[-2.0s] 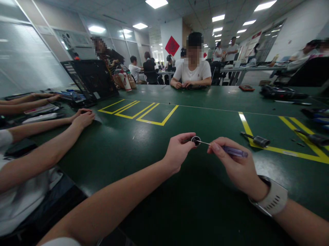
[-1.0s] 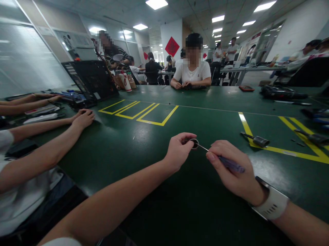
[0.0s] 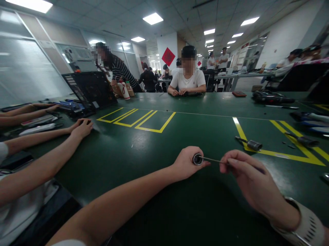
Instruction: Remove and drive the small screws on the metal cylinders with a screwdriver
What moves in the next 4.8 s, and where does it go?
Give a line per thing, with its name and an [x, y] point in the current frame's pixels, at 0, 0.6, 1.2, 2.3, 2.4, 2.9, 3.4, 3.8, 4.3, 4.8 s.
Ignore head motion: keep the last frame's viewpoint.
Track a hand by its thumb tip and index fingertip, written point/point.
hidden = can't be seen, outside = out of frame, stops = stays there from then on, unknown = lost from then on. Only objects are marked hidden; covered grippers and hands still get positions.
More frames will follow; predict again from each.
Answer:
dark metal cylinder: [197, 159] [198, 163] [198, 162] [197, 151] stops
purple-handled screwdriver: [234, 164] [232, 178] [231, 180] [227, 158] [226, 158] [225, 162] [225, 168] [223, 161] [224, 163] [224, 164]
left hand: [211, 166]/[202, 162] [208, 163]/[202, 166] [206, 162]/[201, 165] [204, 153]/[200, 153] [204, 153]/[199, 153] [205, 154]/[198, 155] stops
right hand: [228, 159]/[224, 164] [223, 171]/[219, 179] [219, 172]/[217, 181] [220, 152]/[214, 154] [219, 152]/[213, 155] [217, 156]/[212, 159] [214, 163]/[211, 165] [221, 155]/[214, 159] [219, 156]/[214, 161] [217, 157]/[212, 161]

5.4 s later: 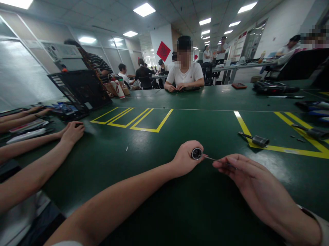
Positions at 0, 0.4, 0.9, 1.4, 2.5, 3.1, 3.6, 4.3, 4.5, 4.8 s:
purple-handled screwdriver: [228, 166] [227, 164] [232, 168] [235, 166] [237, 164] [227, 175] [225, 170] [225, 165] stops
right hand: [228, 155]/[222, 161] [226, 158]/[220, 162] [224, 161]/[218, 166] [228, 159]/[221, 163] [226, 154]/[223, 162] [214, 171]/[210, 171] [217, 163]/[209, 165] [220, 159]/[212, 163] [219, 160]/[211, 164] [219, 157]/[213, 162]

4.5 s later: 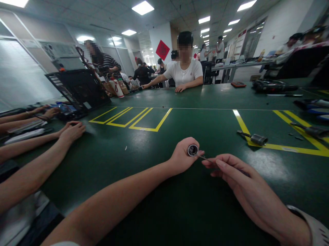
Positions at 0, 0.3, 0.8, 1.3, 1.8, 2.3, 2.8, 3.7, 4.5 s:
dark metal cylinder: [192, 150] [192, 150] [192, 149] [192, 151] [186, 143] [189, 146] [193, 150] [195, 151] [196, 154]
purple-handled screwdriver: [222, 166] [221, 164] [222, 162] [224, 161] [222, 161] [225, 164] [221, 177] [216, 183] [219, 181]
left hand: [205, 153]/[197, 153] [203, 152]/[196, 152] [198, 151]/[195, 152] [195, 151]/[195, 152] [194, 144]/[190, 145] [196, 147]/[192, 147] [202, 150]/[196, 152] [199, 152]/[195, 154] [196, 155]/[196, 155]
right hand: [217, 158]/[210, 163] [217, 156]/[212, 160] [219, 155]/[215, 157] [225, 153]/[221, 158] [219, 155]/[214, 158] [222, 159]/[214, 160] [211, 175]/[204, 173] [208, 183]/[200, 180] [212, 180]/[207, 181]

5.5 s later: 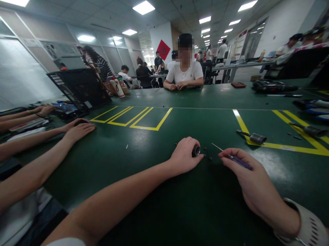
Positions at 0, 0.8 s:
dark metal cylinder: [196, 150] [191, 141]
purple-handled screwdriver: [233, 158] [239, 152]
left hand: [203, 156]/[199, 150] [197, 147]/[196, 135]
right hand: [222, 156]/[221, 153] [227, 145]/[226, 155]

